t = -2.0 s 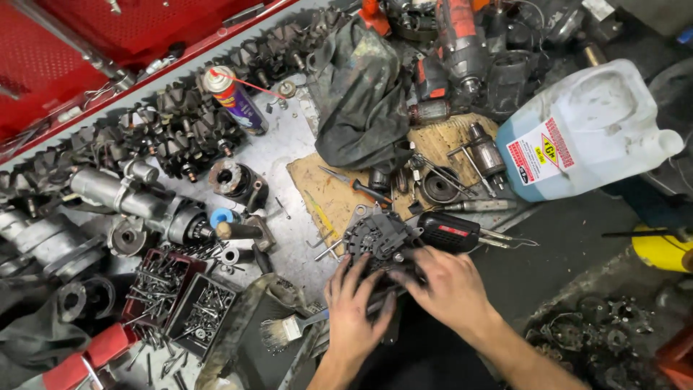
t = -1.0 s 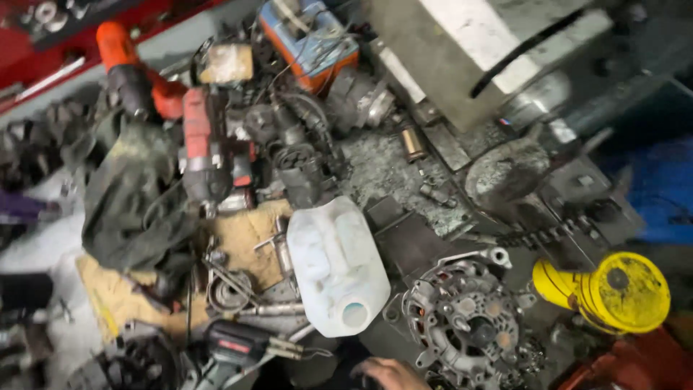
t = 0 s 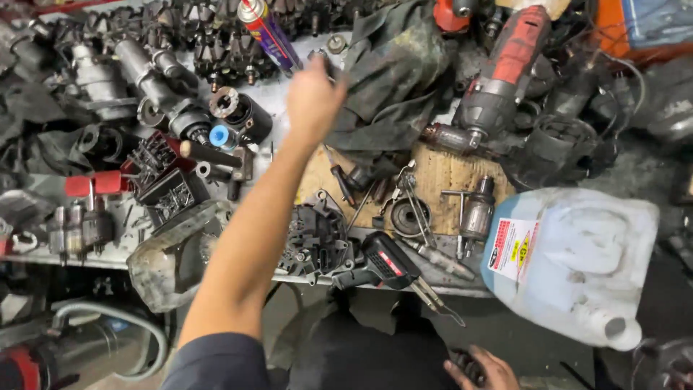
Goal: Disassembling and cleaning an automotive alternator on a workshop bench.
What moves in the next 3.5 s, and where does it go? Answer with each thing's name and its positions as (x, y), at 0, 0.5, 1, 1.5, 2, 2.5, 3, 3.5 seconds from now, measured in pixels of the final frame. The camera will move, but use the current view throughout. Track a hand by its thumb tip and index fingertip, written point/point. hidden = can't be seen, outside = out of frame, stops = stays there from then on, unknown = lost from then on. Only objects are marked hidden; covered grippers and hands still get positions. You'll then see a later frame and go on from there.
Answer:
silver T-handle socket wrench: (272, 220) (272, 220) (272, 220) (272, 220) (279, 238) (274, 237) (266, 234) (323, 251)
dark green camouflage rag: (384, 81) (327, 53) (334, 71) stops
left hand: (337, 80)/(323, 78) (262, 28)/(253, 16) (278, 210)/(269, 185) (245, 301)/(240, 292) (277, 213)/(279, 213) (279, 194)/(275, 196) (267, 260)/(261, 230) (287, 261)/(288, 234)
right hand: (448, 365)/(459, 346) (460, 367)/(467, 345) (446, 349)/(453, 326) (304, 270)/(318, 258) (316, 266)/(335, 267) (358, 333)/(373, 333) (297, 273)/(304, 250) (318, 246)/(322, 252)

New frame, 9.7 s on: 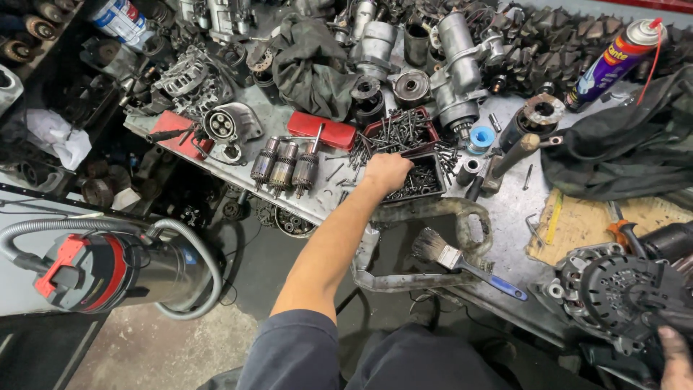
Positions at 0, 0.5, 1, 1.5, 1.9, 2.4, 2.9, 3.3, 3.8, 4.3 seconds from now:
alternator with black rear cover: (619, 297) (617, 296) (610, 298) (632, 308) (629, 311) (624, 307) (631, 304) (627, 302) (633, 306) (644, 298)
small metal screw: hidden (400, 160) (404, 179) hidden hidden hidden hidden hidden hidden hidden
left hand: (399, 172)/(399, 173) (398, 162)/(401, 163) (395, 168)/(391, 177) (591, 295)/(577, 305) (606, 295)/(581, 300) (593, 285)/(567, 285) (584, 292)/(578, 274) (588, 281)/(575, 272) (593, 278)/(581, 267) (597, 279)/(602, 267)
right hand: (663, 327)/(655, 325) (661, 333)/(668, 331) (657, 321)/(653, 312) (673, 345)/(683, 336) (668, 347)/(672, 343) (666, 343)/(669, 337) (663, 335)/(669, 333) (663, 335)/(663, 334) (663, 339)/(675, 328) (669, 330)/outside

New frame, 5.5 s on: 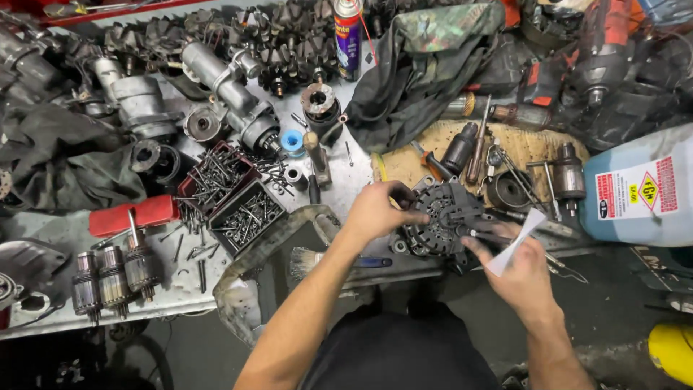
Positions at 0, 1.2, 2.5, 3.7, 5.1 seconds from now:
alternator with black rear cover: (442, 219) (449, 226) (456, 231) (454, 224) (435, 232)
silver T-handle socket wrench: (511, 242) (513, 215) (507, 221) (490, 230) (381, 171)
left hand: (423, 220)/(410, 205) (507, 235)/(490, 214) (493, 237)/(489, 215) (460, 261)/(453, 178) (369, 187)/(362, 186)
right hand: (467, 246)/(484, 231) (471, 240)/(482, 232) (518, 240)/(542, 202) (485, 227)/(509, 218) (497, 194)/(501, 187)

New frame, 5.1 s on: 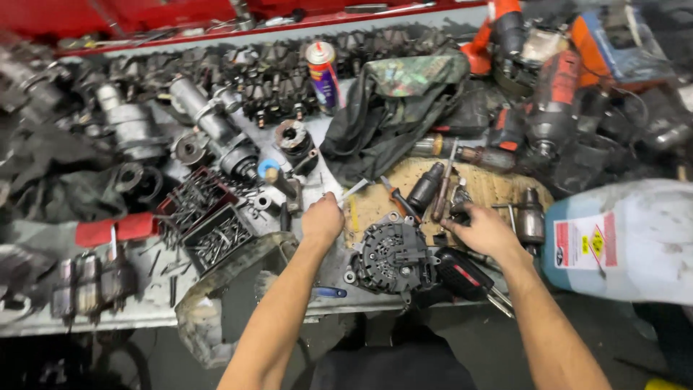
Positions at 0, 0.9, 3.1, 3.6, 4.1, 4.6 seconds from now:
orange cordless drill: (498, 32) (498, 32) (384, 296) (355, 336) (351, 314) (405, 334)
left hand: (335, 209)/(330, 207) (314, 311)/(314, 305) (375, 369)/(400, 318) (295, 386)/(356, 379) (315, 385)/(354, 350) (362, 384)/(386, 334)
right hand: (449, 226)/(457, 219) (373, 243)/(379, 232) (547, 373)/(563, 276) (436, 366)/(416, 331) (446, 342)/(433, 324) (421, 363)/(426, 355)

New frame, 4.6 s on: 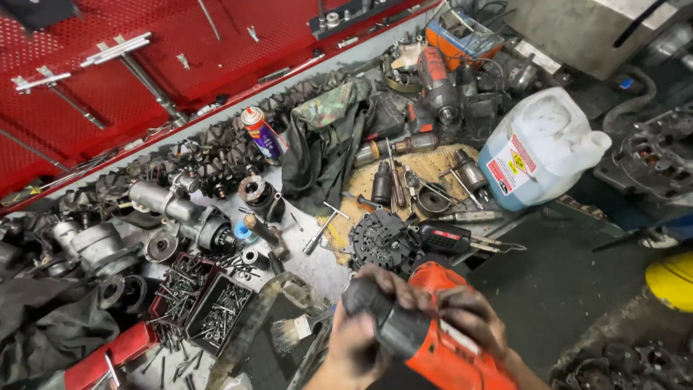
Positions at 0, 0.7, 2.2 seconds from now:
orange cordless drill: (428, 336) (422, 340) (451, 354)
left hand: (394, 332)/(395, 293) (396, 344)/(406, 325) (498, 362)/(488, 327)
right hand: (444, 333)/(443, 323) (442, 322)/(431, 315) (484, 307)/(469, 306)

